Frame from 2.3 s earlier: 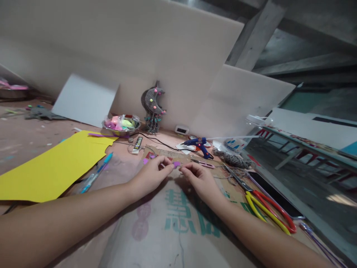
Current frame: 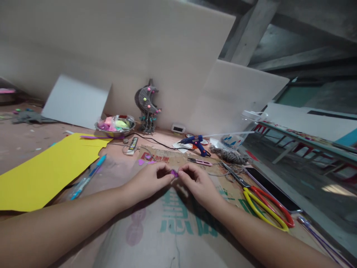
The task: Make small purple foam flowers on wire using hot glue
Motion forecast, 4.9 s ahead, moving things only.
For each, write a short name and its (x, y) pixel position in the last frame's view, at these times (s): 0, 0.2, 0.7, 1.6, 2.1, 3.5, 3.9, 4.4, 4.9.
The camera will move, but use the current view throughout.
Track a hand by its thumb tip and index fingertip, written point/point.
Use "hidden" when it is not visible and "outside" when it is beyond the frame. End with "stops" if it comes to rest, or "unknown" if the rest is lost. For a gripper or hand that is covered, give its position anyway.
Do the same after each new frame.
left hand: (174, 176)/(173, 178) (174, 175)/(172, 179) (173, 176)/(171, 179) (175, 173)/(170, 178) (174, 173)/(171, 177) (172, 170)/(173, 171) (171, 172)/(174, 169) (173, 169)/(172, 171) (175, 174)/(173, 176)
right hand: (179, 171)/(179, 176) (178, 171)/(177, 174) (174, 175)/(175, 175) (190, 160)/(192, 169) (180, 166)/(180, 167) (177, 171)/(177, 175) (178, 169)/(177, 173) (179, 169)/(179, 173) (180, 167)/(180, 171)

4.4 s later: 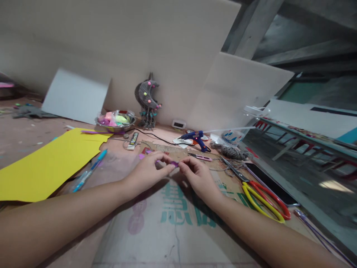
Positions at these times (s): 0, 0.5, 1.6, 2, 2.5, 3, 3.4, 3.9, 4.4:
purple foam flower on wire: (175, 164) (176, 164) (173, 169) (173, 166) (173, 166) (177, 164) (176, 166) (174, 163) (169, 155)
left hand: (174, 163)/(173, 165) (175, 168)/(173, 170) (173, 164)/(171, 169) (173, 161)/(171, 167) (172, 160)/(171, 166) (173, 159)/(174, 163) (173, 161)/(172, 165) (172, 160)/(171, 163) (168, 152)/(166, 157)
right hand: (179, 163)/(179, 167) (180, 162)/(180, 166) (189, 154)/(186, 156) (184, 160)/(180, 161) (179, 163)/(176, 160) (179, 162)/(178, 167) (179, 164)/(178, 170) (189, 152)/(192, 159) (194, 144)/(196, 141)

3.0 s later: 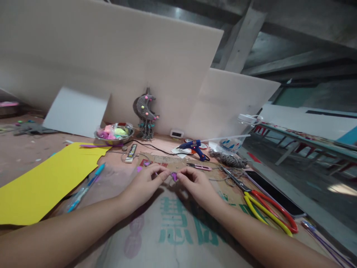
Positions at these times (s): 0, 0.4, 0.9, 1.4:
purple foam flower on wire: (174, 176) (173, 179) (171, 175) (166, 167)
left hand: (170, 171)/(172, 175) (170, 173)/(170, 177) (169, 172)/(168, 175) (164, 164)/(163, 169)
right hand: (176, 174)/(175, 179) (176, 176)/(176, 182) (186, 163)/(190, 170) (191, 154)/(194, 151)

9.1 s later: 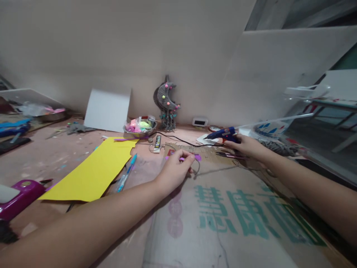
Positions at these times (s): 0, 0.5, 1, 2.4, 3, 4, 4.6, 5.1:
purple foam flower on wire: (197, 158) (198, 158) (198, 161) (203, 168) (204, 170) (205, 168) (206, 173) (207, 175)
left hand: (195, 155)/(193, 159) (196, 155)/(193, 159) (197, 156)/(194, 160) (201, 165)/(198, 168) (202, 168)/(199, 171) (202, 165)/(199, 169) (201, 171)/(200, 173) (202, 172)/(200, 174)
right hand: (224, 142)/(227, 141) (203, 173)/(201, 161) (207, 169)/(208, 173) (211, 164)/(210, 167) (208, 166)/(209, 167) (209, 166)/(208, 171) (210, 165)/(208, 166) (208, 166)/(209, 170)

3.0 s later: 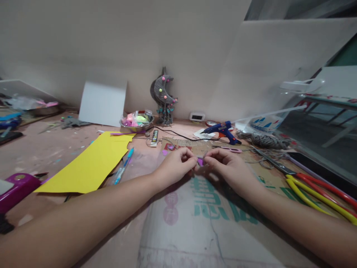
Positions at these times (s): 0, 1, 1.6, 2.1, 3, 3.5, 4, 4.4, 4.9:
right hand: (204, 158)/(205, 159) (204, 158)/(203, 163) (205, 157)/(204, 159) (204, 158)/(204, 162) (205, 156)/(203, 161) (205, 159)/(207, 161) (203, 160)/(203, 166) (203, 160)/(205, 167) (202, 162)/(202, 161)

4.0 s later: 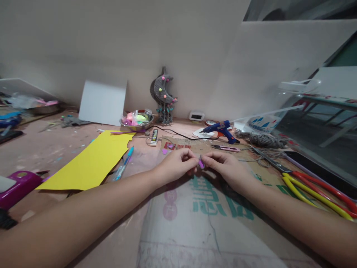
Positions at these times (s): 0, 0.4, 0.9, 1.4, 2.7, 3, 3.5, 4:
purple foam flower on wire: (201, 164) (202, 165) (200, 155) (202, 157) (203, 156) (203, 156) (201, 159) (200, 159)
left hand: (200, 162)/(196, 165) (203, 160)/(198, 165) (199, 152)/(195, 158) (201, 159)/(197, 163) (199, 156)/(200, 156) (201, 161)/(200, 163) (201, 156)/(201, 157) (197, 157)/(197, 161)
right hand: (201, 158)/(201, 164) (202, 158)/(204, 165) (201, 160)/(200, 159) (205, 154)/(204, 160) (205, 157)/(203, 160) (205, 157)/(203, 159) (204, 158)/(202, 162) (206, 155)/(202, 145)

